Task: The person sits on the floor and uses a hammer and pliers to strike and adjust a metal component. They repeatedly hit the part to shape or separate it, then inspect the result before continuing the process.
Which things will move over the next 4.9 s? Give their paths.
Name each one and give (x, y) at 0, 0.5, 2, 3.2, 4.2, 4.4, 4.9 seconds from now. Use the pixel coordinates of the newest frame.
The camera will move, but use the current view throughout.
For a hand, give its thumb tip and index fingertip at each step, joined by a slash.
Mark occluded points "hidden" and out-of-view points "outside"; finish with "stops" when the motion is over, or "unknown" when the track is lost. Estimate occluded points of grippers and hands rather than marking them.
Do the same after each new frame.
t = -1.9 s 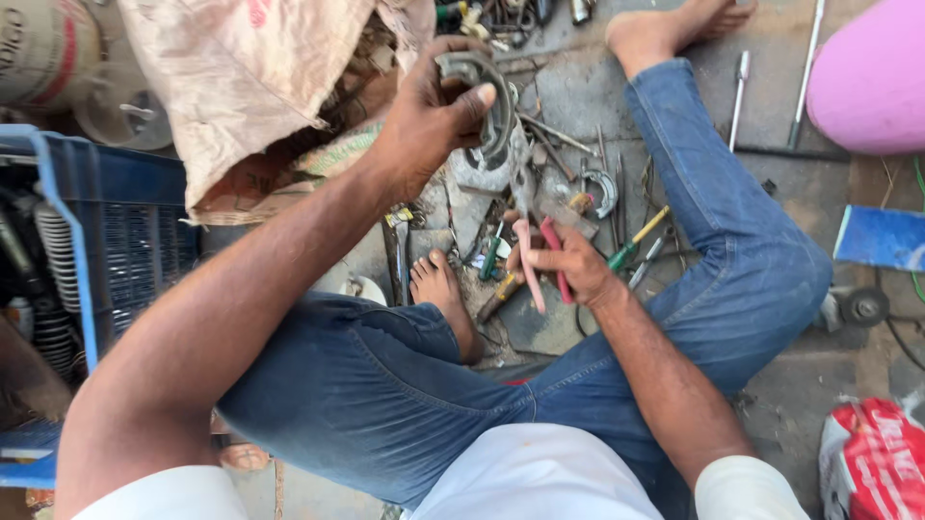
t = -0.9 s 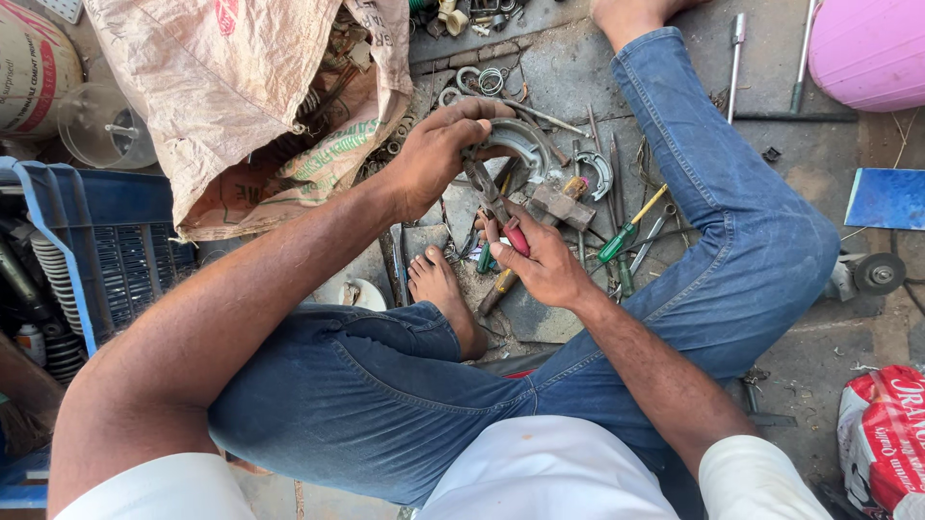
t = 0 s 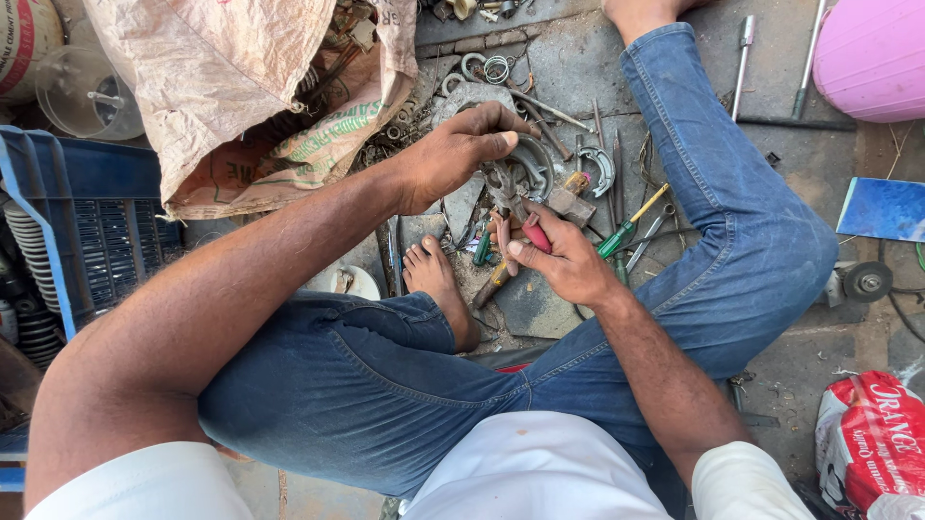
curved metal brake shoe: (532, 156) (516, 145) (461, 164) (472, 161) (478, 156) (476, 188) (469, 173)
red-handled pliers: (515, 220) (490, 206) (440, 208) (452, 208) (455, 203) (465, 226) (467, 213)
wooden-handled hammer: (541, 231) (541, 231) (553, 238) (608, 106) (610, 133) (533, 234) (527, 187)
left hand: (513, 138)/(532, 137) (479, 125)/(473, 110) (443, 215)/(434, 205) (461, 234)/(451, 222) (464, 228)/(457, 224) (462, 220)/(456, 218) (477, 223)/(476, 224)
right hand: (510, 245)/(499, 225) (483, 221)/(471, 217) (548, 235)/(571, 231) (550, 207)/(552, 173) (546, 189)/(554, 184) (528, 234)/(545, 237) (525, 205)/(533, 219)

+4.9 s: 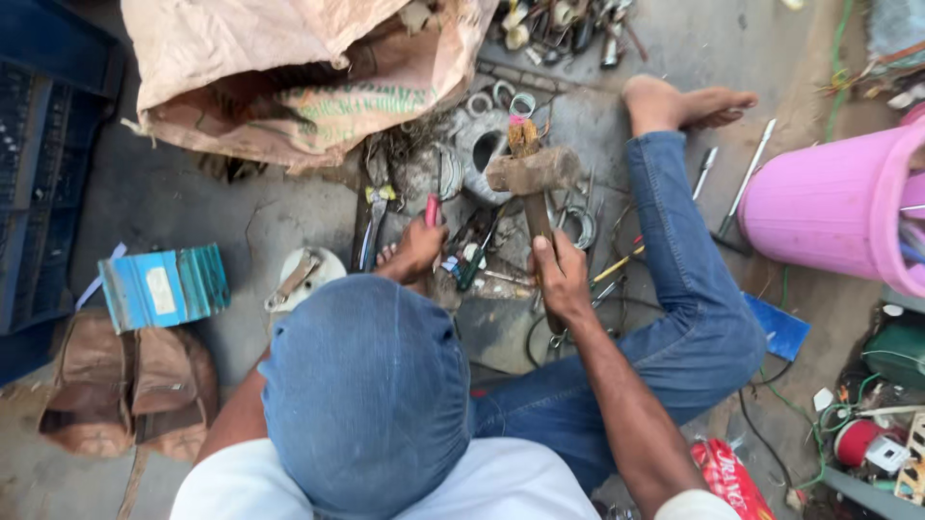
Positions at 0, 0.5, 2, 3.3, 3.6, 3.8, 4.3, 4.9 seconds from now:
curved metal brake shoe: (449, 169) (450, 159) (474, 171) (470, 160) (470, 155) (461, 180) (479, 168) (473, 172)
wooden-handled hammer: (538, 209) (542, 217) (537, 224) (698, 193) (576, 172) (503, 218) (730, 212) (817, 207)
left hand: (442, 220)/(438, 220) (443, 225)/(449, 214) (448, 239)/(439, 218) (437, 228)/(426, 208) stops
right hand: (540, 227)/(534, 240) (526, 227)/(528, 240) (512, 190)/(523, 176) (619, 233)/(651, 223) (541, 213)/(543, 207) (502, 232)/(512, 231) (593, 226)/(574, 221) (738, 241)/(698, 198)

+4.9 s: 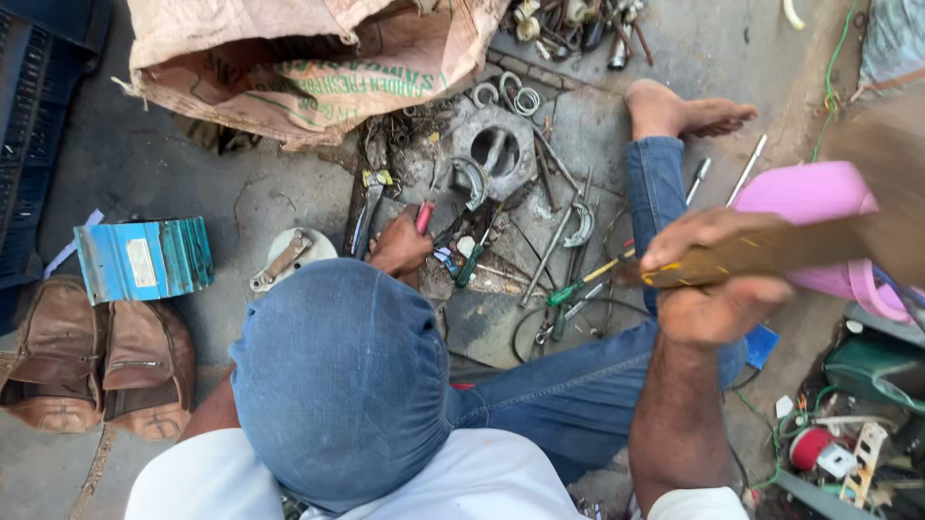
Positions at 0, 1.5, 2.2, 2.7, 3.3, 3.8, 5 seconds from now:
curved metal brake shoe: (471, 176) (470, 175) (469, 175) (475, 200) stops
wooden-handled hammer: (809, 243) (751, 249) (678, 231) (546, 216) (536, 202) (519, 206) (699, 178)
left hand: (428, 235)/(419, 216) (429, 226)/(414, 221) (429, 227)/(416, 218) (428, 234)/(423, 214) (420, 241)/(423, 222) (420, 245)/(418, 230) (419, 248)/(410, 241)
right hand: (733, 269)/(697, 224) (664, 297)/(626, 267) (627, 273)/(599, 259) (556, 243)/(539, 262) (541, 234)/(536, 251) (537, 242)/(541, 252) (667, 261)/(622, 253)

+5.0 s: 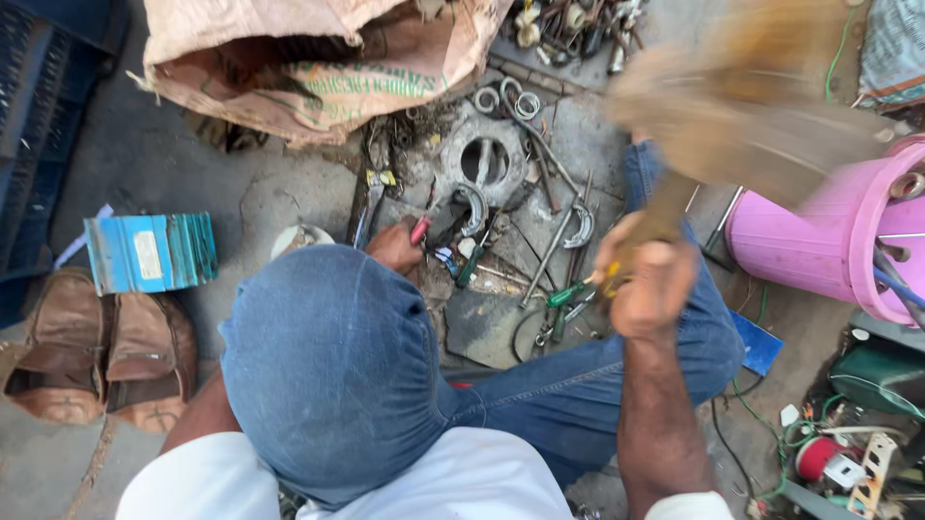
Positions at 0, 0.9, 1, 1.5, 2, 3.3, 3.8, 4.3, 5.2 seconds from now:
wooden-handled hammer: (682, 176) (554, 215) (522, 218) (825, 273) (610, 206) (587, 226) (816, 252) (565, 200) (675, 182)
left hand: (418, 254)/(410, 248) (419, 248)/(418, 233) (418, 244)/(417, 229) (410, 251)/(414, 231) (409, 249)/(414, 229) (402, 252)/(403, 238) (404, 252)/(402, 239) (407, 252)/(408, 234) (405, 253)/(399, 239)
right hand: (653, 257)/(611, 252) (558, 259)/(555, 264) (530, 244)/(530, 258) (675, 268)/(639, 245) (611, 250)/(593, 260) (570, 265)/(562, 266) (748, 280)/(718, 241) (573, 244)/(556, 264) (659, 258)/(624, 253)

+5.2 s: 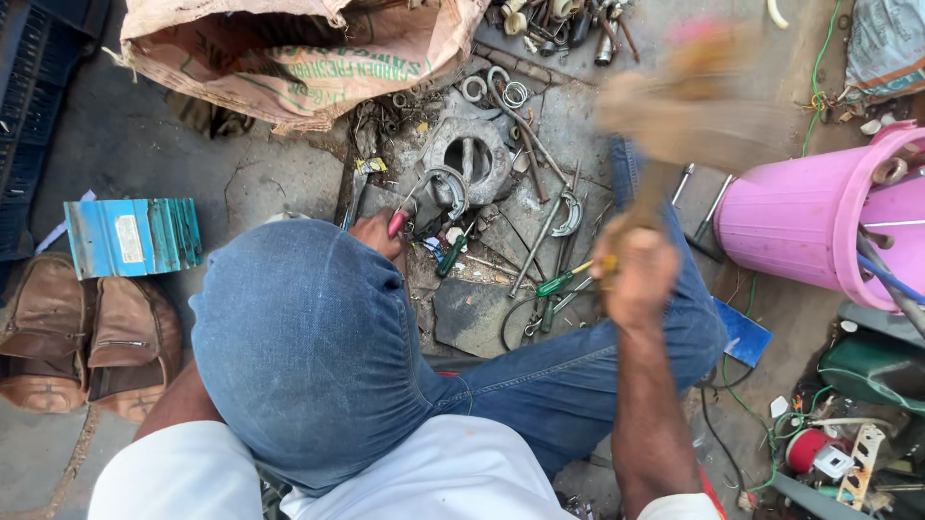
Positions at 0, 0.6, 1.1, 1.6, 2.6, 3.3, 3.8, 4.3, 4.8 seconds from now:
curved metal brake shoe: (452, 183) (447, 181) (441, 192) (437, 177) (424, 124) (425, 100) (431, 78) (445, 170) (455, 175)
red-handled pliers: (400, 218) (396, 217) (397, 224) (389, 216) (389, 187) (386, 161) (385, 138) (396, 210) (405, 218)
wooden-handled hammer: (661, 166) (547, 187) (493, 229) (562, 227) (558, 220) (558, 220) (558, 220) (541, 240) (546, 229)
round grey iron weight: (467, 160) (467, 160) (467, 160) (467, 160) (464, 167) (470, 149) (487, 124) (484, 138) (484, 138)
left hand: (394, 244)/(388, 229) (396, 234)/(391, 219) (393, 237)/(388, 224) (394, 235)/(382, 223) (404, 205)/(397, 194) (403, 184)/(405, 167) (398, 161)/(397, 154) (400, 232)/(392, 212) (407, 236)/(399, 214)
right hand: (644, 242)/(611, 239) (555, 231)/(545, 249) (508, 256)/(512, 260) (539, 237)/(540, 252) (440, 218)/(453, 186) (442, 192)/(448, 172) (455, 178)/(466, 146) (522, 255)/(547, 258) (519, 249)/(527, 255)

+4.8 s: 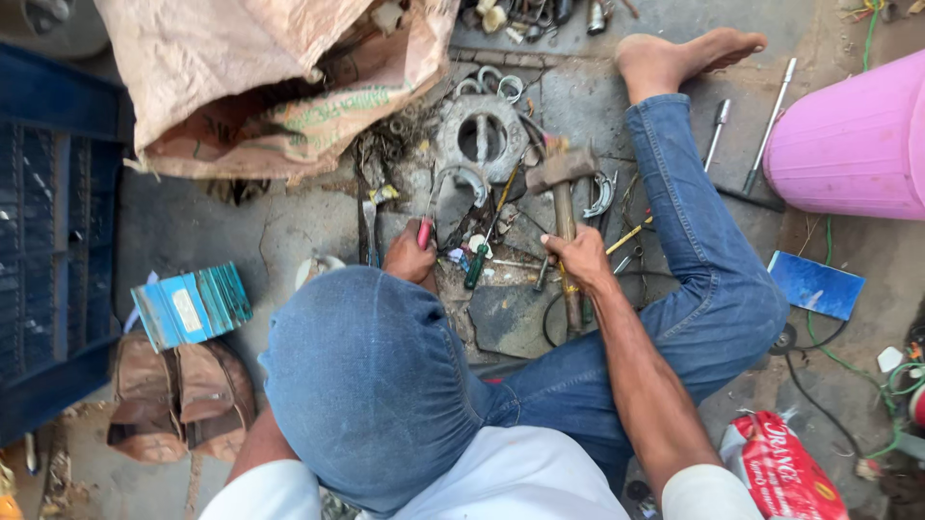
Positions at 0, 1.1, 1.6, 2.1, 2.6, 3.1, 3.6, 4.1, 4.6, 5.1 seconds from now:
curved metal brake shoe: (467, 176) (484, 175) (467, 158) (486, 173) (489, 183) (494, 175) (499, 191) (504, 192) (498, 195) (483, 199)
red-handled pliers: (426, 228) (435, 221) (422, 208) (434, 218) (432, 225) (438, 215) (441, 228) (441, 226) (436, 232) (436, 235)
wooden-handled hammer: (565, 214) (790, 183) (540, 166) (564, 179) (652, 159) (559, 171) (542, 199) (690, 158) (546, 181) (516, 209)
right hand: (542, 238)/(552, 243) (737, 260)/(689, 206) (551, 199)/(549, 220) (555, 222)/(556, 229) (639, 220)/(609, 216) (576, 212)/(576, 238) (558, 234)/(556, 233) (655, 225)/(629, 218) (552, 197)/(553, 213) (530, 233)/(543, 233)

